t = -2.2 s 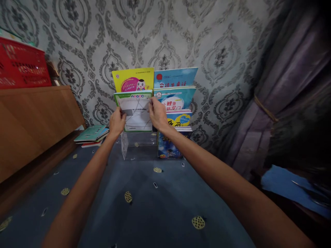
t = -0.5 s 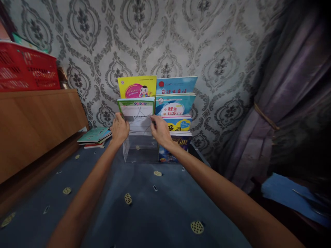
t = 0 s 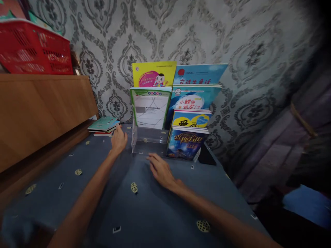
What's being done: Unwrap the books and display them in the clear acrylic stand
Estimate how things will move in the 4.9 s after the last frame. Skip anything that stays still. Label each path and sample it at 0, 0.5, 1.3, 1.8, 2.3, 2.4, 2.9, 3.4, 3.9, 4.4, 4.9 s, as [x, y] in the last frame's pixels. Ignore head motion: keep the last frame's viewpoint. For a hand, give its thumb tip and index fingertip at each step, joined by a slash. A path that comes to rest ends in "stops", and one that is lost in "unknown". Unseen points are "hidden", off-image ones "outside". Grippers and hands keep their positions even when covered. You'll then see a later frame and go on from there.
teal Journey to the West book: [103, 124] [105, 123] [105, 125] [100, 132] [103, 138] [101, 141] [102, 146] [110, 154] [113, 162] [113, 165] [128, 182]
left hand: [124, 133]/[122, 127] [110, 130]/[109, 128] [107, 132]/[107, 130] [100, 141]/[101, 137] [99, 153]/[101, 151] [100, 157]/[102, 155] [99, 145]/[96, 143] [105, 160]/[102, 156] [112, 146]/[108, 142] [112, 148]/[109, 146] [122, 163]/[115, 164]
right hand: [151, 163]/[144, 159] [151, 175]/[145, 172] [153, 176]/[146, 172] [150, 174]/[145, 173] [149, 174]/[144, 172] [149, 174]/[144, 171] [149, 174]/[144, 172] [149, 174]/[144, 173] [158, 176]/[153, 173] [174, 177]/[168, 173] [174, 176]/[168, 173]

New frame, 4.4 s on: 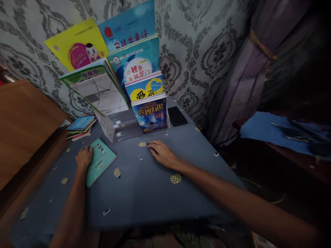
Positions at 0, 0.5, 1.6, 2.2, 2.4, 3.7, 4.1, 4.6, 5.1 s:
teal Journey to the West book: [99, 161] [113, 170] [162, 167] [164, 168] [165, 164] [161, 167] [160, 167] [163, 167] [169, 168]
left hand: [91, 147]/[89, 146] [102, 157]/[97, 160] [152, 155]/[153, 152] [149, 159]/[154, 148] [147, 161]/[153, 147] [144, 163]/[143, 152] [144, 164]/[143, 152] [144, 163]/[143, 154] [156, 189]/[152, 192]
right hand: [151, 149]/[146, 149] [150, 148]/[145, 148] [157, 152]/[148, 149] [157, 159]/[153, 148] [159, 159]/[154, 148] [168, 156]/[167, 144] [180, 174]/[176, 157] [196, 184]/[185, 170] [182, 144]/[172, 143]

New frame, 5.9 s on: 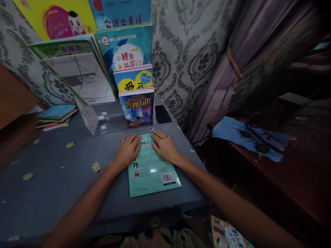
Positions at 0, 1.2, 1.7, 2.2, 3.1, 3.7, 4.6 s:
teal Journey to the West book: [152, 164] [151, 163] [150, 164] [150, 164] [150, 161] [148, 154] [144, 148]
left hand: [139, 144]/[141, 138] [142, 143]/[143, 137] [155, 140]/[158, 133] [157, 141]/[159, 136] [169, 179]/[174, 169] [172, 179]/[174, 165] [161, 168]/[169, 161]
right hand: [152, 142]/[149, 135] [163, 135]/[156, 130] stops

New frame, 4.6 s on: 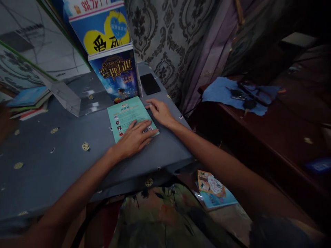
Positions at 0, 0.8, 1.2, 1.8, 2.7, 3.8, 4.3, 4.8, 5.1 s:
teal Journey to the West book: [132, 121] [133, 123] [132, 124] [124, 137] [122, 117] stops
left hand: [150, 138]/[158, 131] [145, 118]/[147, 109] [147, 121]/[147, 113] [132, 130]/[125, 118] [132, 127]/[131, 115] [140, 123]/[148, 120] [138, 128]/[141, 121] [102, 117]/[102, 112] [105, 119]/[103, 114]
right hand: [149, 105]/[144, 102] [149, 104]/[144, 103] [149, 105]/[144, 103] [149, 105]/[144, 103] [148, 106]/[144, 104] [146, 104]/[142, 103] [146, 109]/[141, 107] [144, 114]/[140, 110] [144, 115]/[140, 112]

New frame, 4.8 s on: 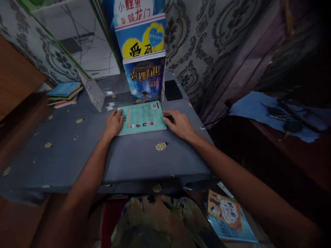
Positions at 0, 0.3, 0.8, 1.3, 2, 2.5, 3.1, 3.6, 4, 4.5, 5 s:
teal Journey to the West book: [140, 117] [140, 119] [140, 122] [142, 130] [154, 150] [175, 130] [139, 130] [140, 133] stops
left hand: [122, 115]/[122, 110] [124, 118]/[123, 112] [130, 121]/[128, 116] [134, 122]/[126, 117] [129, 145]/[138, 136] [144, 124]/[141, 130] [122, 119]/[123, 127] [119, 114]/[124, 115] [121, 113]/[127, 112] [122, 114]/[128, 115] [134, 114]/[140, 113]
right hand: [164, 119]/[160, 114] [164, 119]/[160, 116] [166, 123]/[162, 123] [159, 129]/[159, 121] [156, 140]/[151, 129] [179, 115]/[159, 118] [148, 124]/[148, 120] [149, 120]/[144, 118] [126, 124]/[122, 120] [148, 116]/[142, 113] [153, 104]/[148, 101]

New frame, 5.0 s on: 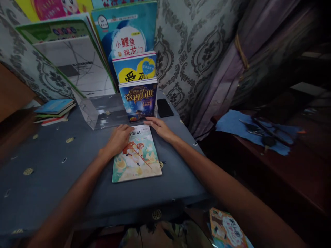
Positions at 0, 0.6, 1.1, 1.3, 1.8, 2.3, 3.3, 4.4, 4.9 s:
teal Journey to the West book: [137, 152] [136, 153] [137, 153] [137, 152] [138, 150] [137, 142] [137, 142] [135, 142] [134, 144]
left hand: [129, 132]/[135, 131] [142, 135]/[150, 132] [149, 141]/[152, 137] [154, 152]/[154, 136] [154, 175]/[159, 147] [153, 165]/[156, 141] [151, 159]/[158, 153] [125, 140]/[129, 136] [124, 141]/[127, 135]
right hand: [147, 122]/[143, 118] [148, 123]/[143, 120] [149, 124]/[142, 122] [149, 125]/[142, 123] [150, 123]/[143, 121] [150, 122]/[145, 121] [149, 127]/[143, 123] [130, 152]/[122, 146] [139, 147]/[136, 139]

